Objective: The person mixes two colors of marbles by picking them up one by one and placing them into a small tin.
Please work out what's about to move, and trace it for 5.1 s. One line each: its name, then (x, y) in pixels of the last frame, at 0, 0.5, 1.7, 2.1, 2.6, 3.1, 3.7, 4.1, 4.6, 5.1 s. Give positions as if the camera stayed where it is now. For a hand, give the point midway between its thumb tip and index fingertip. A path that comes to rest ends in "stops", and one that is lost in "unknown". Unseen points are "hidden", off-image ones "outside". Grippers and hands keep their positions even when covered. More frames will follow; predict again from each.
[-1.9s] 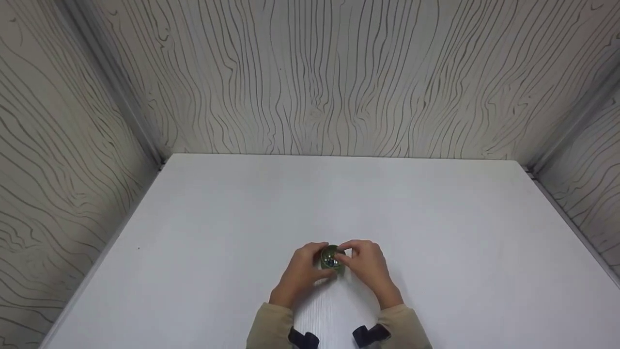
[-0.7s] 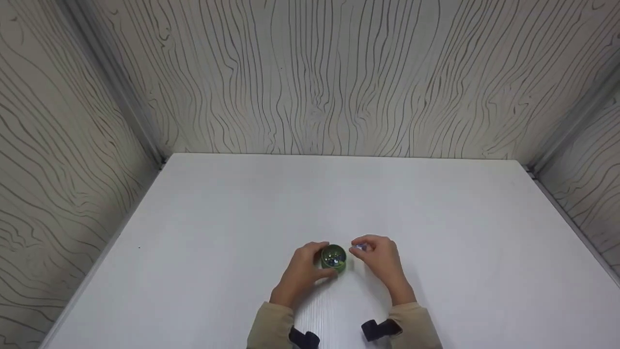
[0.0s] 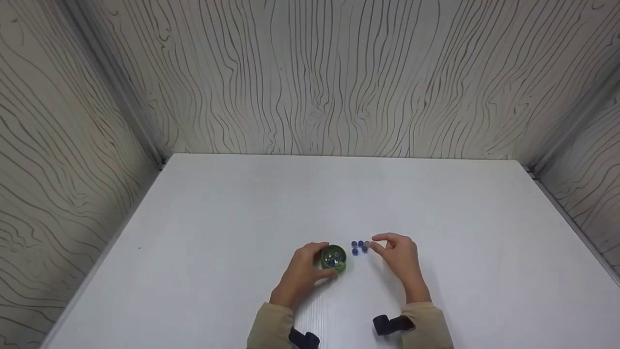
right hand: (377, 250) (375, 255) (371, 260) (372, 262) (373, 263) (373, 262) stops

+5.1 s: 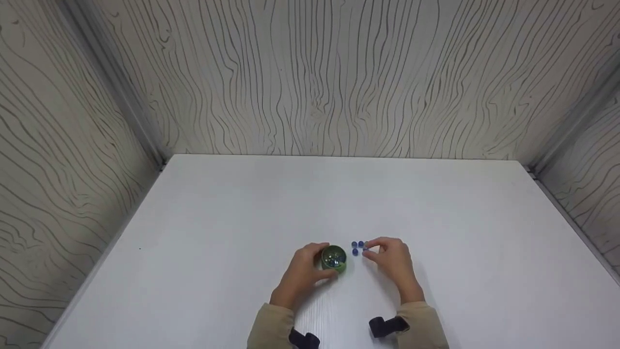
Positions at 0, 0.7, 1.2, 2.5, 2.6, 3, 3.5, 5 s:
blue glass marble: (365, 249) (364, 248) (362, 248) (355, 247) (355, 247) (353, 248) (351, 248) (343, 254)
right hand: (373, 258) (371, 256) (368, 256) (361, 257) (361, 257) (358, 257) (356, 258) (346, 264)

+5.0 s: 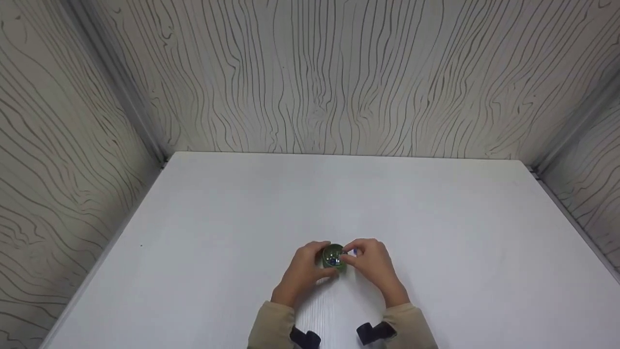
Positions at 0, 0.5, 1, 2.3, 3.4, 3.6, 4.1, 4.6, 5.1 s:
right hand: (348, 262) (348, 261) (349, 261) (360, 261) (361, 261) stops

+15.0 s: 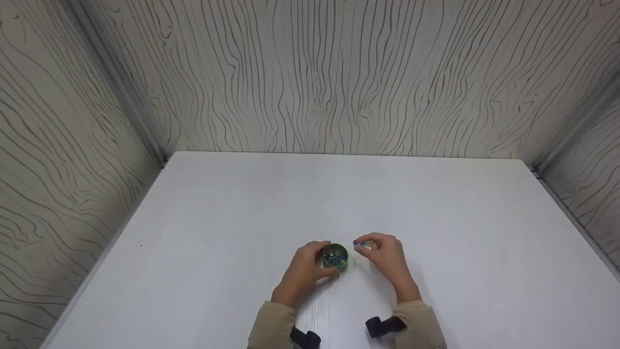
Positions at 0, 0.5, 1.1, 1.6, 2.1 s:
right hand: (363, 253) (367, 253) (375, 251) stops

